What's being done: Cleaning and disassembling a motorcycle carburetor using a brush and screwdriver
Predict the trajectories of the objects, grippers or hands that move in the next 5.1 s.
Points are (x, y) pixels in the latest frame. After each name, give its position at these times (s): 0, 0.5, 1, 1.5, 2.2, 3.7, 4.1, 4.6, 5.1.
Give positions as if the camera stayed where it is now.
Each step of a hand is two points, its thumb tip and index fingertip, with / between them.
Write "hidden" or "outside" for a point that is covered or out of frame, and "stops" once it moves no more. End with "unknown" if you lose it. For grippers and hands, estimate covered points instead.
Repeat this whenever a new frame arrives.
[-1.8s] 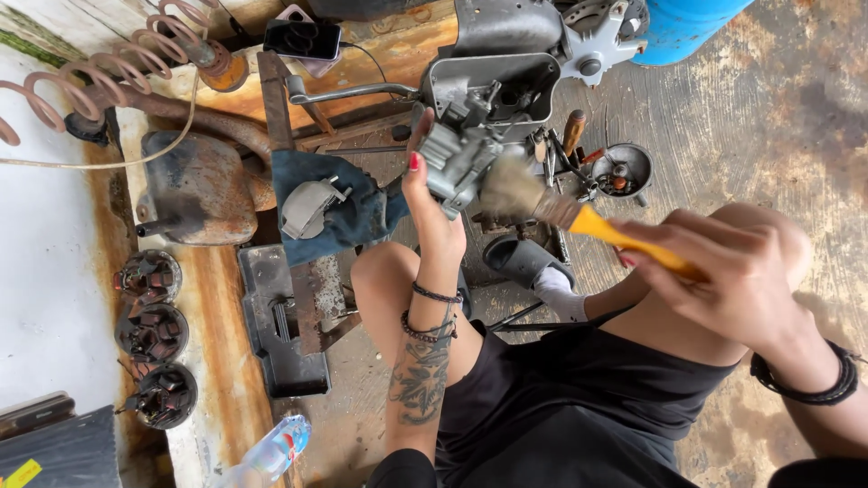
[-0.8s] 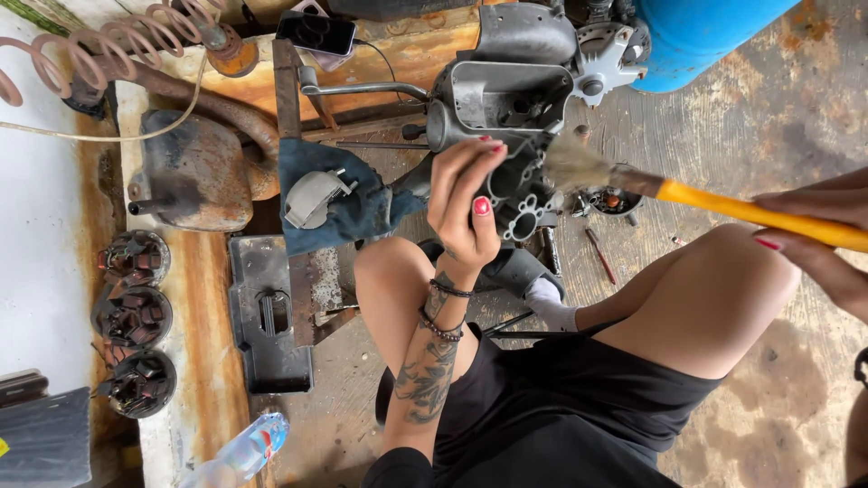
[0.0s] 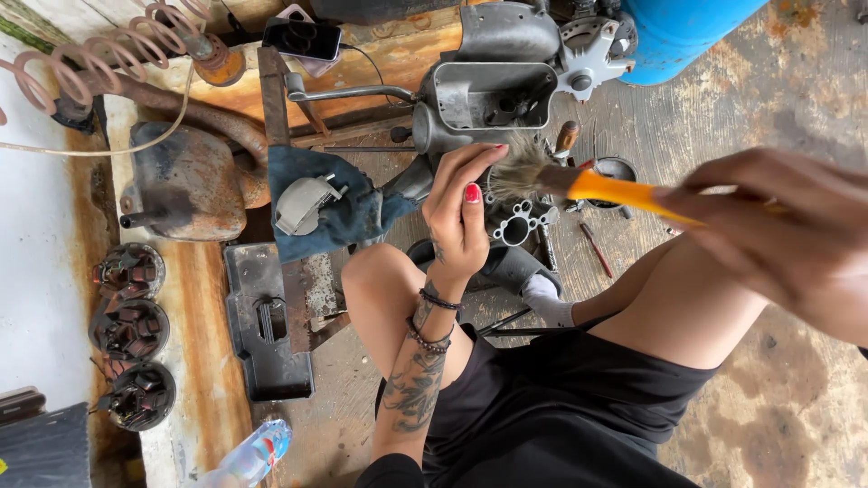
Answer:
grey metal carburetor body: (513, 201) (519, 201) (497, 142) (460, 100) (443, 106) (453, 142) (467, 143) (456, 146) (457, 144)
yellow-handled paintbrush: (617, 191) (594, 143) (592, 78) (538, 97) (523, 98) (554, 142) (566, 127) (561, 128) (558, 138)
left hand: (469, 188)/(502, 151) (522, 194)/(516, 155) (500, 173)/(486, 74) (451, 134)/(478, 40) (467, 139)/(414, 21) (467, 161)/(463, 85) (482, 167)/(477, 81) (469, 170)/(468, 92) (466, 152)/(468, 92)
right hand: (687, 225)/(658, 191) (594, 136)/(619, 91) (619, 76)/(655, 54) (571, 115)/(560, 105) (559, 120)/(543, 104) (602, 159)/(590, 150) (622, 138)/(609, 138) (616, 138)/(599, 137) (621, 131)/(609, 146)

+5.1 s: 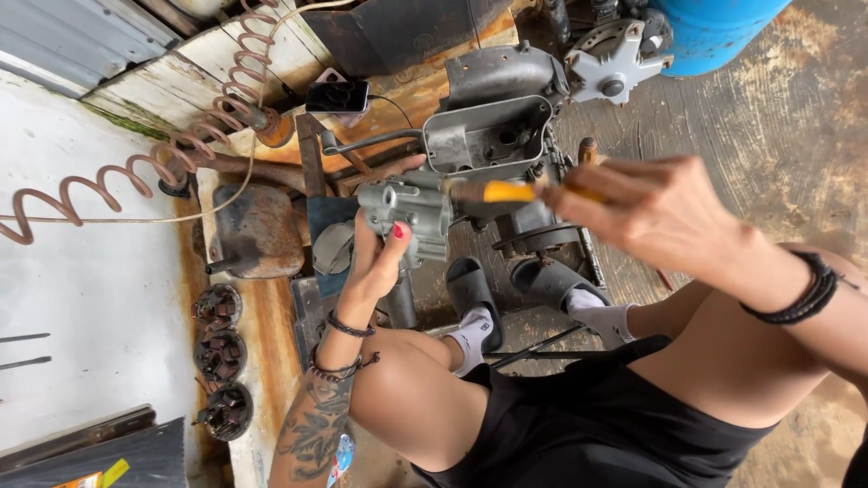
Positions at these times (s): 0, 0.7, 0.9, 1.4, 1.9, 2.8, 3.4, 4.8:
grey metal carburetor body: (407, 214) (419, 214) (415, 207) (412, 214) (402, 209) (386, 215) (414, 213) (442, 195)
yellow-handled paintbrush: (510, 192) (530, 209) (522, 207) (524, 202) (545, 203) (581, 181) (573, 182) (583, 191)
left hand: (401, 227)/(422, 163) (410, 227)/(435, 165) (404, 218)/(432, 154) (404, 229)/(438, 164) (396, 224)/(416, 155) (326, 222)/(422, 161) (364, 200)/(425, 185) (414, 192)/(418, 144)
right hand: (569, 180)/(559, 195) (591, 205)/(575, 218) (571, 209)/(557, 214) (579, 206)/(560, 206) (594, 226)/(581, 201) (640, 197)/(634, 179) (633, 196)/(629, 180) (622, 209)/(621, 188)

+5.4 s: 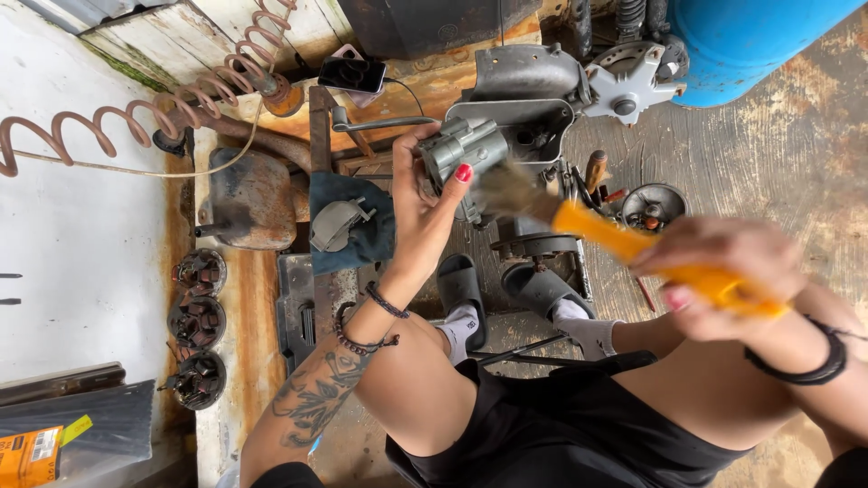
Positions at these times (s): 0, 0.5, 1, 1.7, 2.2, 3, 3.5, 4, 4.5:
grey metal carburetor body: (464, 163) (442, 166) (449, 170) (457, 167) (468, 175) (475, 181) (485, 185) (479, 192) (474, 192)
yellow-handled paintbrush: (610, 237) (657, 169) (599, 216) (625, 264) (609, 230) (651, 243) (682, 196) (707, 153) (699, 209)
left hand: (468, 171)/(439, 132) (418, 163)/(388, 136) (433, 166)/(430, 136) (399, 143)/(480, 136) (414, 154)/(470, 141) (426, 156)/(477, 157) (449, 164)/(497, 167) (441, 151)/(524, 178) (426, 151)/(483, 160)
right hand: (669, 286)/(660, 265) (700, 207)/(686, 221) (678, 251)/(649, 248) (701, 283)/(662, 282) (676, 262)/(648, 263) (729, 281)/(694, 263) (758, 189)/(726, 193) (851, 172)/(810, 164) (817, 235)/(788, 198)

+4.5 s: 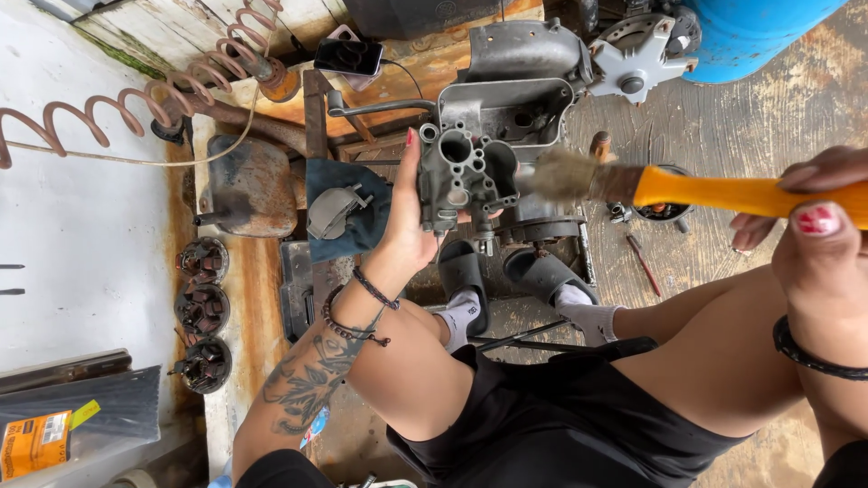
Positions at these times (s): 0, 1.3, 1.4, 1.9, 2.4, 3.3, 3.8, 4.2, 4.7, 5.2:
grey metal carburetor body: (465, 176) (454, 191) (463, 192) (451, 187) (176, 228) (218, 365) (234, 359) (308, 345) (350, 361) (392, 320)
yellow-handled paintbrush: (698, 191) (685, 201) (684, 199) (684, 161) (486, 185) (349, 239) (357, 240) stops
left hand: (414, 134)/(475, 143) (400, 190)/(494, 149) (409, 185)/(459, 181) (396, 190)/(490, 141) (111, 276)/(180, 166) (177, 397)/(230, 318) (199, 372)/(257, 301) (266, 380)/(308, 296) (298, 408)/(365, 300) (343, 347)/(403, 272)
right hand: (824, 217)/(796, 179) (829, 278)/(796, 225) (838, 270)/(797, 217) (764, 202)/(764, 186) (512, 218)/(494, 209) (384, 237)/(377, 225) (623, 155)/(605, 163) unknown

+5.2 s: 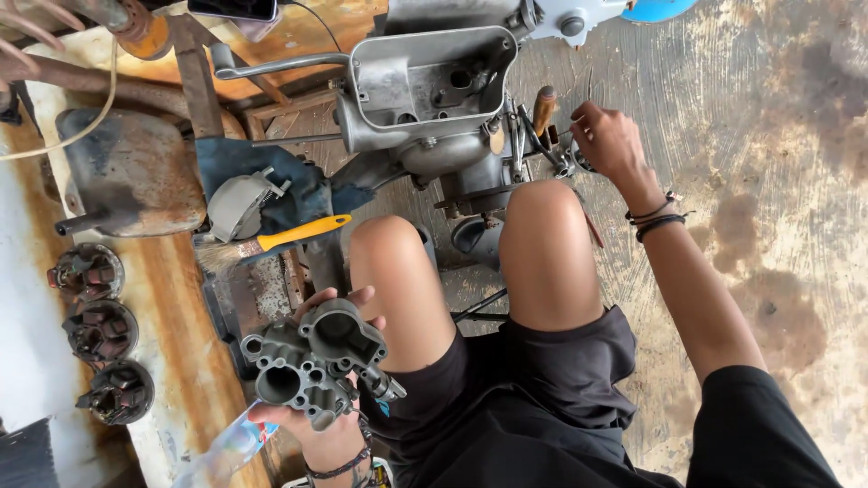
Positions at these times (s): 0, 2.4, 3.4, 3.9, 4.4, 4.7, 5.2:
grey metal carburetor body: (317, 363) (385, 364) (368, 317) (379, 347) (399, 457) (400, 481) (400, 461)
red-handled screwdriver: (561, 136) (561, 136) (643, 145) (717, 153) (658, 464) outside outside
left hand: (255, 419)/(326, 295) (346, 405)/(400, 301) (325, 337)/(378, 272) (338, 387)/(384, 294) outside/(402, 364) outside/(404, 381) outside/(396, 374)

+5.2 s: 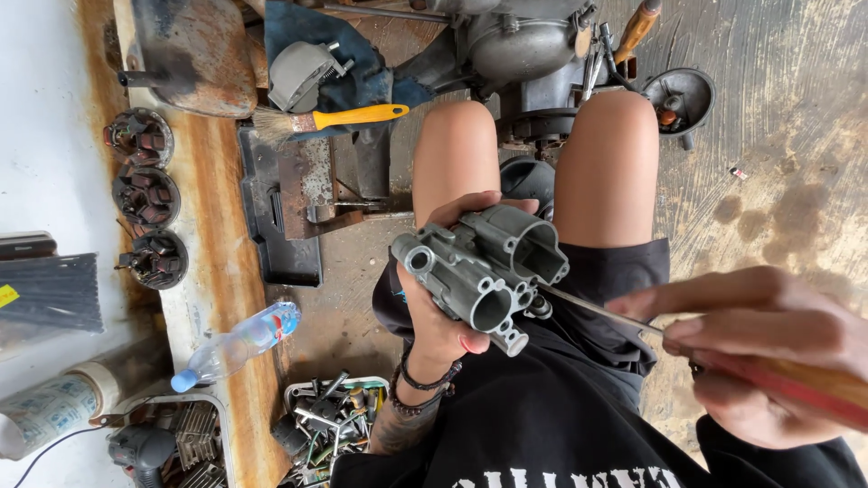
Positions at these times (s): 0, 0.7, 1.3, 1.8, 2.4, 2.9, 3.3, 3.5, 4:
grey metal carburetor body: (480, 272) (492, 259) (499, 275) (509, 271) (538, 270) (552, 269) (545, 271) (541, 275) (550, 277)
red-handled screwdriver: (712, 357) (714, 332) (741, 371) (694, 372) (704, 338) (701, 347) (711, 350) (694, 362) (678, 368)
left hand: (476, 349)/(482, 200) (478, 321)/(496, 187) (486, 366)/(493, 208) (478, 343)/(517, 200) (526, 285)/(557, 208) (529, 271)/(576, 211) (542, 293)/(549, 215) (533, 294)/(550, 214) (542, 295)/(569, 225)
right hand: (701, 366)/(677, 332) (676, 368)/(664, 350) outside/(824, 451) (795, 487)/(823, 453) outside/(838, 419) (825, 477)/(839, 444) outside/(843, 452) (824, 486)/(848, 456) outside/(839, 442)

